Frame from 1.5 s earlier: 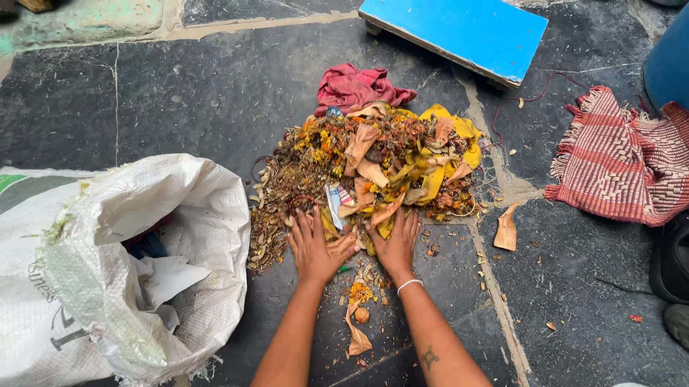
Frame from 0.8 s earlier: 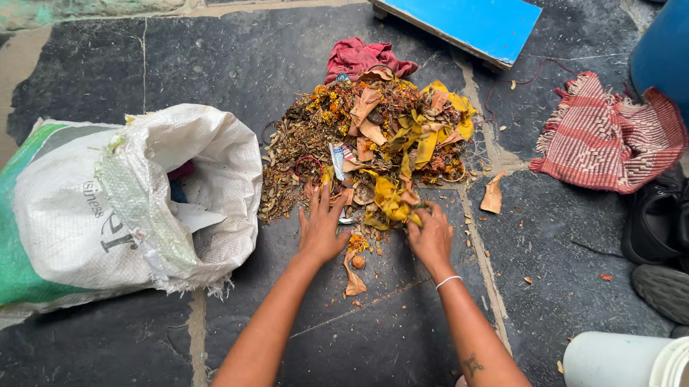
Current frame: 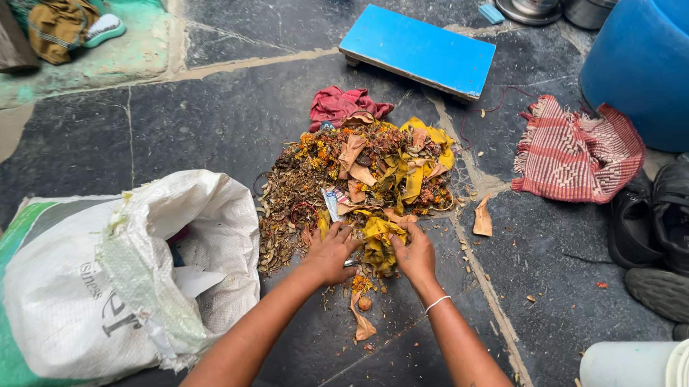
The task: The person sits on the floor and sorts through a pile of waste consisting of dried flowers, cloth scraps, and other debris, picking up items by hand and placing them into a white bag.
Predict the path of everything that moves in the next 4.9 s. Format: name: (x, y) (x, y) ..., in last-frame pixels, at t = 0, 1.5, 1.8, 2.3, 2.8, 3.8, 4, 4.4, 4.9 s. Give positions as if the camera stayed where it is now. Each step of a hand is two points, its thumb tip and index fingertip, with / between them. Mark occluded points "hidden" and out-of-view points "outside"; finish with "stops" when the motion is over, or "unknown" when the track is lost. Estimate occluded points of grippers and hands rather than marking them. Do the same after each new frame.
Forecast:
curled tan peel with thin tail: (363, 325) (363, 325) (363, 325) (363, 325) (346, 299) (295, 247) (287, 240) (272, 238) (227, 256)
dark yellow crumpled scrap: hidden hidden hidden (335, 280) (295, 233) hidden hidden hidden (189, 255)
long ragged yellow scrap: (378, 242) (356, 246) stops
flat tan peel strip: (402, 218) (384, 263) (379, 264) (370, 268) (359, 272) stops
left hand: (356, 271)/(360, 237) (348, 231)/(346, 203) (343, 278)/(342, 257) (349, 252)/(348, 237) (312, 229)/(306, 227) (311, 238)/(314, 248) (303, 232)/(305, 239) (290, 228)/(285, 233) (245, 250)/(228, 221)
right hand: (391, 236)/(397, 227) (402, 257)/(401, 245) (366, 282)/(365, 262) (353, 277)/(344, 257) (354, 311)/(358, 297) (307, 326)/(320, 282) outside (318, 350)/(312, 306) (361, 307)/(362, 283)

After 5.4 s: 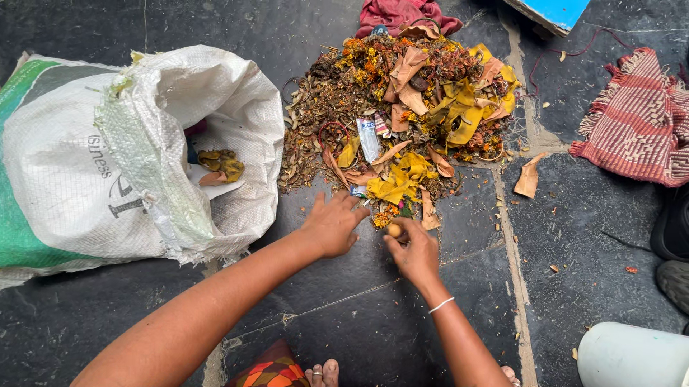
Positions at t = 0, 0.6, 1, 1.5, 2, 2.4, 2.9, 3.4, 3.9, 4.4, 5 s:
small round brown nut: (394, 229) (213, 138) stops
long ragged yellow scrap: (389, 188) (389, 188) (389, 188) (389, 188) (382, 189) (371, 199) (401, 210) (379, 205) (405, 204) (372, 215) (353, 206)
flat tan peel strip: (428, 212) (429, 203) (420, 202) (327, 192) (346, 211) (333, 206) (327, 180) (359, 205) (327, 184) (350, 218) (329, 214)
left hand: (357, 240)/(369, 208) (286, 190)/(282, 178) (361, 229)/(360, 203) (338, 193)/(337, 193) (364, 207)/(362, 207) (358, 202)/(352, 208) (342, 171)/(335, 176) (368, 219)/(370, 205) (344, 173)/(340, 186) (368, 227)/(375, 206) (363, 199)/(358, 210)
right hand: (383, 241)/(390, 223) (424, 224)/(426, 213) (412, 218)/(411, 210) (408, 220)/(411, 212) (364, 216)/(366, 212) (380, 212)/(384, 193) (421, 213)/(418, 206) (380, 214)/(377, 196) (446, 211)/(446, 207) (397, 209)/(393, 201) (454, 203)/(452, 198)

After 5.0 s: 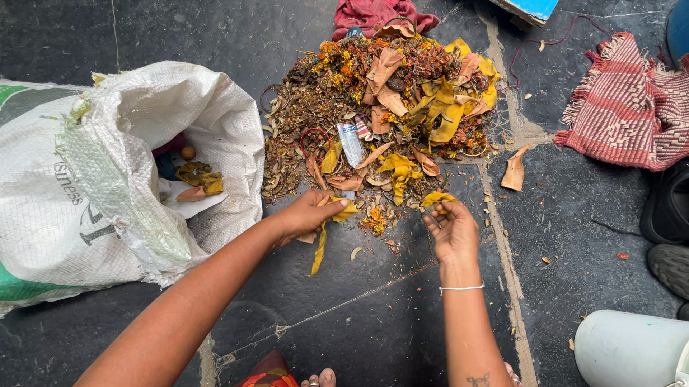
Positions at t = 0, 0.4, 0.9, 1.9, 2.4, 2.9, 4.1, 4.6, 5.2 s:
long ragged yellow scrap: (340, 212) (369, 237) (358, 217) (386, 208) (377, 215) (320, 178) (170, 206) stops
flat tan peel strip: (312, 224) (337, 240) (346, 211) hidden hidden (318, 229) stops
orange marigold flower: (374, 221) (374, 221) (374, 221) (374, 221) (374, 221) (374, 221) (358, 231) (345, 242) (340, 253)
left hand: (350, 205)/(345, 215) (382, 217)/(376, 231) (366, 208)/(358, 187) (338, 207)/(342, 202) (366, 220)/(373, 194) (348, 279)/(345, 247) (358, 235)/(354, 229) (351, 219)/(351, 214) (352, 253)/(346, 253)
right hand: (443, 204)/(442, 199) (386, 215)/(368, 213) (346, 227)/(356, 201) (409, 209)/(413, 199) (374, 213)/(372, 202) (320, 185)/(319, 175) (393, 241)/(393, 225) (399, 234)/(402, 231) (385, 237)/(389, 233)

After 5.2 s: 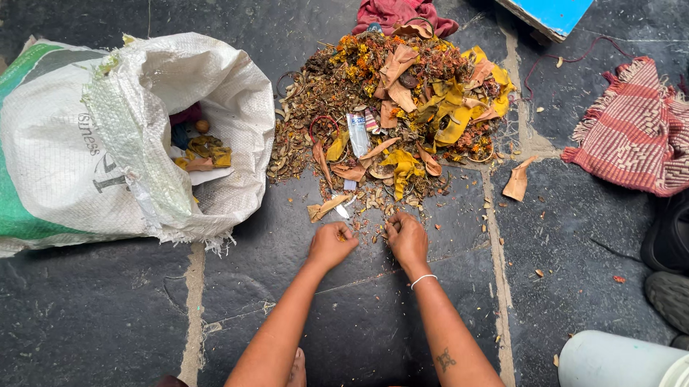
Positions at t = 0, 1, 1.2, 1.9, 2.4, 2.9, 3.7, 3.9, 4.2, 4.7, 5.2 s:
orange marigold flower: (342, 236) (352, 219) (350, 214) hidden hidden hidden hidden hidden hidden hidden hidden
left hand: (354, 239)/(348, 239) (357, 206)/(357, 207) (359, 199)/(356, 204) (362, 206)/(361, 202) (363, 204)/(364, 205) (360, 227)/(356, 220) (365, 233)/(364, 225) (369, 236)/(367, 226) (367, 229)/(366, 224) (369, 214)/(367, 227) (371, 240)/(366, 236)
right hand: (388, 227)/(392, 223) (415, 216)/(417, 213) (399, 222)/(404, 219) (394, 212)/(402, 208) (381, 211)/(390, 204) (397, 206)/(396, 206) (377, 201)/(387, 199) (380, 200)/(388, 198) (400, 203)/(397, 203) (383, 239)/(390, 235) (391, 227)/(396, 227)

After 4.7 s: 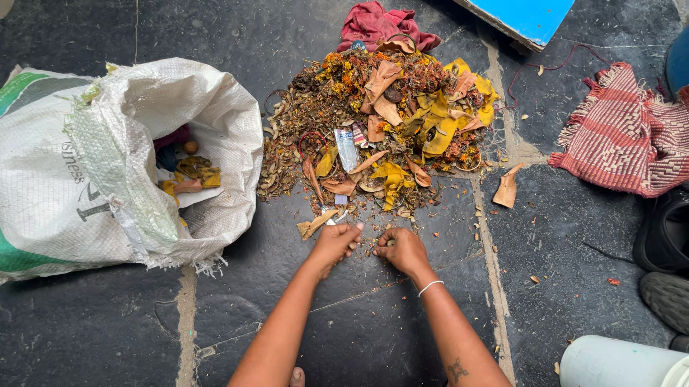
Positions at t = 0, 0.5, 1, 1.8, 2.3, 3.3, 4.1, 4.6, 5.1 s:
flat tan peel strip: (315, 224) (315, 224) (315, 224) (315, 224) (315, 224) (327, 189) (304, 194) (322, 199) (338, 202)
orange marigold flower: hidden hidden hidden (349, 252) (306, 209) (198, 149) stops
folded orange-brown peel: (339, 186) (339, 186) (339, 186) (339, 186) (339, 186) (339, 186) (313, 164) (315, 176) (362, 220)
left hand: (362, 228)/(361, 241) (365, 254)/(360, 250) (358, 247)/(355, 240) (347, 227)/(356, 226) (276, 181)/(291, 176) (332, 199)/(330, 184) (306, 163)/(309, 159) (331, 185)/(310, 173) (341, 202)/(345, 189)
right hand: (378, 252)/(384, 248) (386, 239)/(390, 239) (383, 233)/(386, 232) (405, 219)/(384, 219) (422, 207)/(401, 206) (409, 237)/(422, 216) (420, 230)/(419, 222) (417, 234)/(421, 222) (412, 238)/(418, 222)

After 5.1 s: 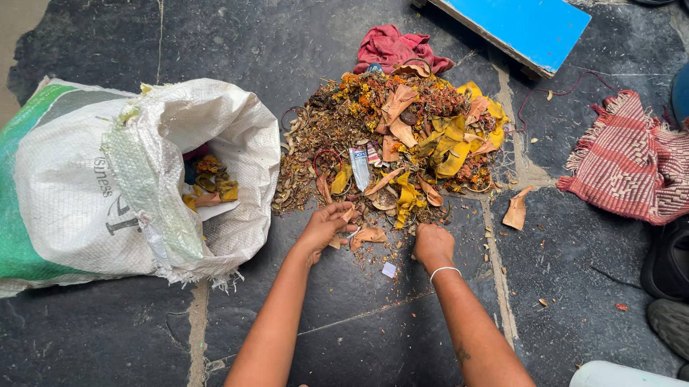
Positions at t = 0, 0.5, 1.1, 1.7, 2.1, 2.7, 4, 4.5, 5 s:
flat tan peel strip: (344, 219) (288, 204) (223, 186) (202, 180) (202, 180) hidden hidden hidden hidden
folded orange-brown peel: (368, 236) (380, 238) (232, 189) (216, 207) stops
narrow brown dried strip: (324, 187) (324, 187) (324, 187) (326, 191) (323, 193) (208, 175) (198, 177) stops
twisted yellow scrap: (407, 197) (407, 197) (407, 197) (407, 197) (407, 197) (407, 197) (407, 197) (402, 223) (406, 241)
thin metal bangle: hidden hidden hidden hidden hidden hidden (388, 230) (389, 237) (404, 225)
thin red bangle: (327, 162) (327, 162) (327, 162) (327, 162) (327, 162) (327, 162) hidden (380, 240) (389, 240)
left hand: (348, 219)/(351, 205) (368, 244)/(376, 231) (212, 182)/(210, 180) (336, 210)/(322, 193) (347, 222)/(331, 200) (278, 169)/(238, 153) (352, 236)/(362, 225) (367, 236)/(374, 224) (361, 232)/(360, 214)
right hand: (416, 254)/(423, 239) (418, 252)/(424, 237) (416, 253)/(424, 238) (416, 253)/(423, 237) (416, 253)/(424, 237) (415, 255)/(424, 240) (415, 253)/(425, 234) (394, 251)/(390, 244) (420, 229)/(421, 227)

